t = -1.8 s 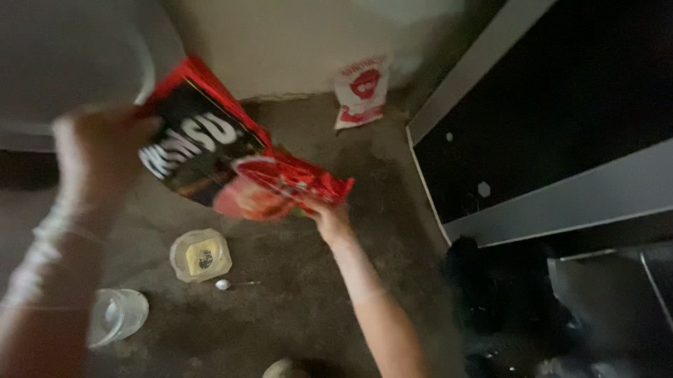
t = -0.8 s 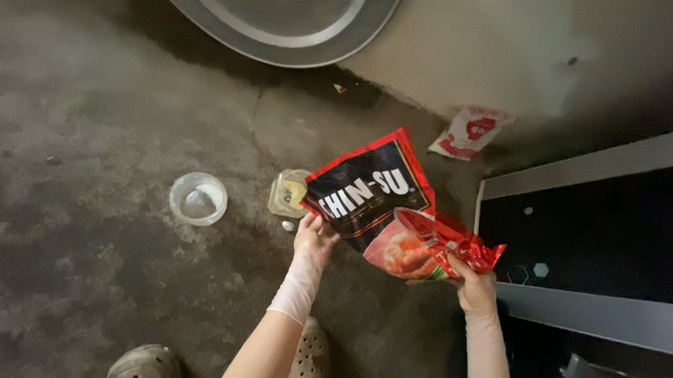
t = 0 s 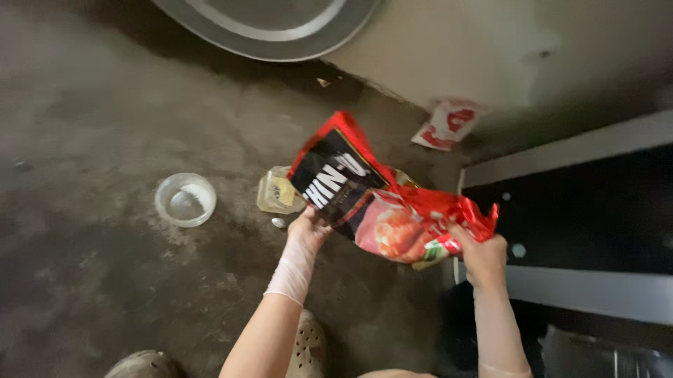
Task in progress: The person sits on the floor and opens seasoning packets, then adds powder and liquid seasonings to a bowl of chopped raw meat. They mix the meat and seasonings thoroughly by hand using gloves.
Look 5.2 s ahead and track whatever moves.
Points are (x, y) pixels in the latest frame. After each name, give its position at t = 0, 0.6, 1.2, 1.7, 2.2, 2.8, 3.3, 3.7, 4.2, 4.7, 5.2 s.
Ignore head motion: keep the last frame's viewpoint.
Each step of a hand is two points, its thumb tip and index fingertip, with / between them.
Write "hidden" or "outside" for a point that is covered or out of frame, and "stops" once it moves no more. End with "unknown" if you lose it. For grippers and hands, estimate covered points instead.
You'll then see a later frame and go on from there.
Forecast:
red and black Chin-Su seasoning bag: (373, 202) (367, 193) (368, 194) (360, 194) (361, 191) (359, 190) (362, 188) (363, 198) (356, 204) (363, 200) (410, 188)
left hand: (311, 207)/(319, 200) (307, 205)/(317, 199) (309, 205)/(316, 194) (308, 199)/(315, 188) (312, 195)/(320, 184) (317, 189)/(328, 178) (312, 190)/(320, 178) (306, 190)/(310, 183) (308, 192)/(309, 187) (315, 188)/(315, 182) (367, 182)/(369, 180)
right hand: (452, 227)/(457, 224) (452, 208)/(457, 213) (448, 204)/(455, 212) (441, 206)/(450, 217) (442, 205)/(450, 211) (446, 206)/(457, 218) (448, 204)/(453, 213) (430, 227)/(430, 219) (401, 235)/(397, 228) (398, 232)/(393, 223) (426, 229)/(432, 224)

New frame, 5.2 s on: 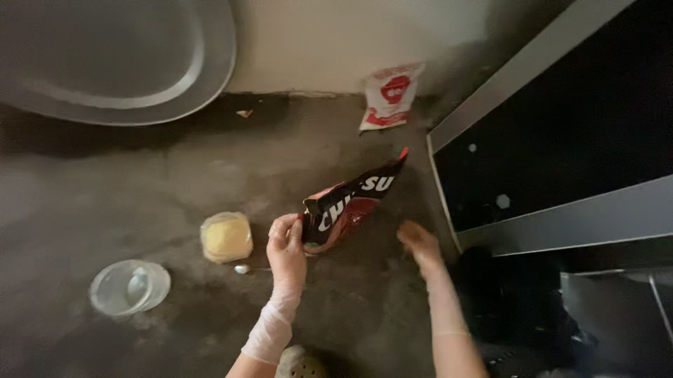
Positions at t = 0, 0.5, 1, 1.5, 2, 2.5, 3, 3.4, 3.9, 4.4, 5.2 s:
red and black Chin-Su seasoning bag: (347, 208) (365, 201) (354, 193) (347, 184) (360, 176) (349, 193) (354, 234) (349, 258) (330, 239) (326, 207) (298, 179)
white and red Ajinomoto bag: (390, 97) (390, 97) (390, 97) (390, 97) (390, 97) (390, 97) (390, 97) (418, 135) (426, 109) (426, 207) (414, 245)
left hand: (298, 225)/(301, 221) (311, 209)/(310, 207) (303, 181)/(302, 178) (303, 182)/(304, 178) (306, 180)/(308, 184) (318, 186)/(315, 169) (326, 260)/(327, 252) (320, 290)/(323, 292) (304, 264)/(307, 259) (307, 198)/(308, 198) (281, 164)/(278, 161)
right hand: (400, 234)/(406, 223) (404, 186)/(402, 177) (406, 192)/(408, 182) (395, 191)/(393, 183) (406, 180)/(399, 182) (370, 188)/(374, 193) (357, 174)/(358, 174) (374, 179)/(373, 170) (406, 169)/(405, 166) (411, 271)/(408, 271) (386, 307)/(387, 303)

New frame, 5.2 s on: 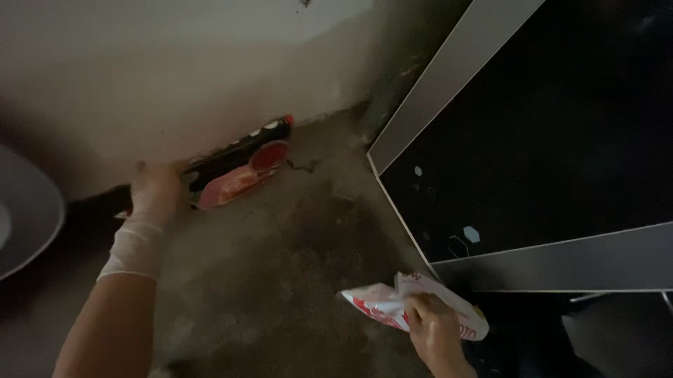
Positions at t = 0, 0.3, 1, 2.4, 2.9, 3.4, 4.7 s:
red and black Chin-Su seasoning bag: (231, 168) (201, 148) (192, 166) outside stops
white and red Ajinomoto bag: (412, 305) (407, 302) (398, 326) hidden hidden hidden hidden
left hand: (186, 176)/(182, 171) (178, 168)/(166, 147) (190, 203)/(178, 173) outside outside outside outside
right hand: (412, 310)/(412, 306) (407, 308)/(406, 303) (407, 296)/(406, 290) outside outside outside outside

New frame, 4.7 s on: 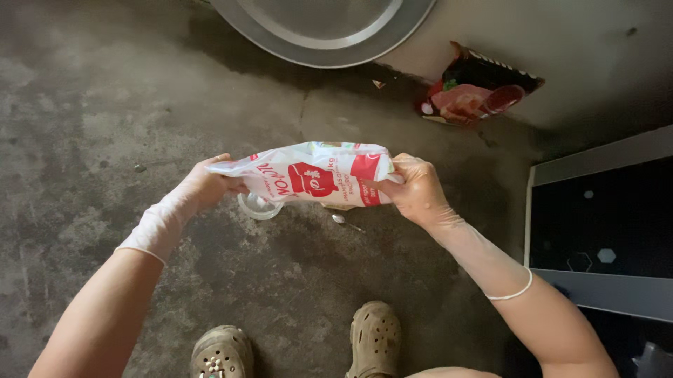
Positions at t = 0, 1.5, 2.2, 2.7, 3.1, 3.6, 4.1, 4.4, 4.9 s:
white and red Ajinomoto bag: (307, 175) (301, 150) (304, 169) (321, 202) (341, 225) (418, 225) (441, 185) (460, 120) (422, 114)
left hand: (241, 180)/(242, 162) (235, 145)/(234, 133) (237, 143)/(241, 135) (251, 163)/(252, 161) (295, 192)/(297, 193) (406, 218)/(407, 216) (289, 152)/(299, 141) (262, 141)/(270, 137) (290, 134)/(298, 127)
right hand: (368, 181)/(372, 170) (362, 165)/(365, 157) (359, 192)/(373, 186) (372, 228)/(373, 219) (371, 254)/(366, 247) (431, 222)/(432, 200) (479, 172)/(483, 166) (509, 121)/(513, 114) (464, 120)/(467, 117)

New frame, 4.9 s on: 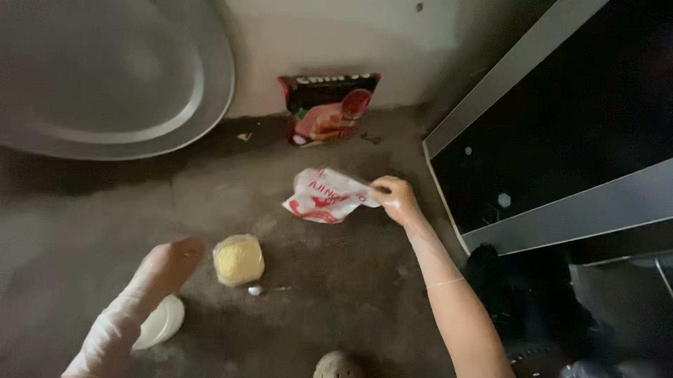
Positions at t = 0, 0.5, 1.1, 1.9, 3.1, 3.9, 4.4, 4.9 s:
white and red Ajinomoto bag: (328, 196) (346, 212) (352, 199) (342, 218) (383, 162) (382, 164) (385, 169) (387, 149)
left hand: (186, 258)/(196, 245) (308, 217)/(307, 210) (311, 203)/(311, 207) (298, 215)/(289, 226) (215, 244)/(211, 247) (188, 262)/(183, 264) (183, 266)/(177, 269) (168, 297)/(156, 297)
right hand: (371, 192)/(373, 188) (371, 209)/(367, 200) (373, 185)/(381, 175) (368, 219)/(380, 206) (388, 168)/(392, 167) (379, 184)/(379, 178) (373, 183)/(376, 173) (360, 203)/(359, 199)

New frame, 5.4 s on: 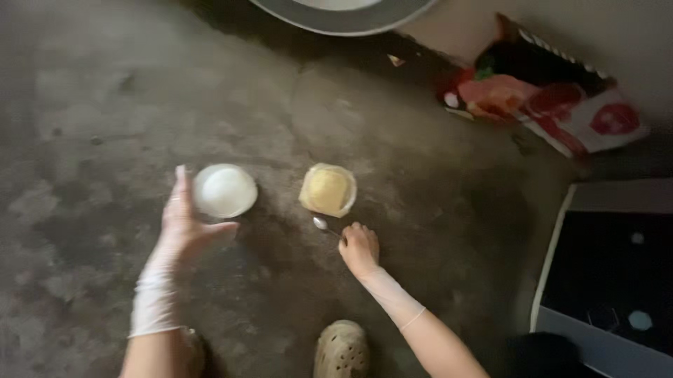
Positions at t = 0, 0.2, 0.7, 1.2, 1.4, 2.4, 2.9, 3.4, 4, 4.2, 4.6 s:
round clear jar for white powder: (225, 191) (223, 217) (211, 235) (243, 253) (233, 263) outside hidden hidden hidden hidden hidden
square clear jar of yellow powder: (328, 190) (328, 190) (328, 190) (328, 190) (328, 190) outside hidden hidden hidden hidden hidden
small metal spoon: (327, 228) (327, 261) (325, 221) (339, 243) (329, 258) hidden hidden hidden hidden hidden hidden
left hand: (231, 227)/(174, 168) (245, 238)/(172, 195) (238, 250)/(169, 215) (266, 265)/(220, 230) (257, 277)/(207, 245) outside unknown
right hand: (340, 246)/(344, 243) (335, 265)/(338, 264) (342, 222)/(344, 221) (337, 244)/(339, 237) (325, 282)/(336, 216) outside unknown

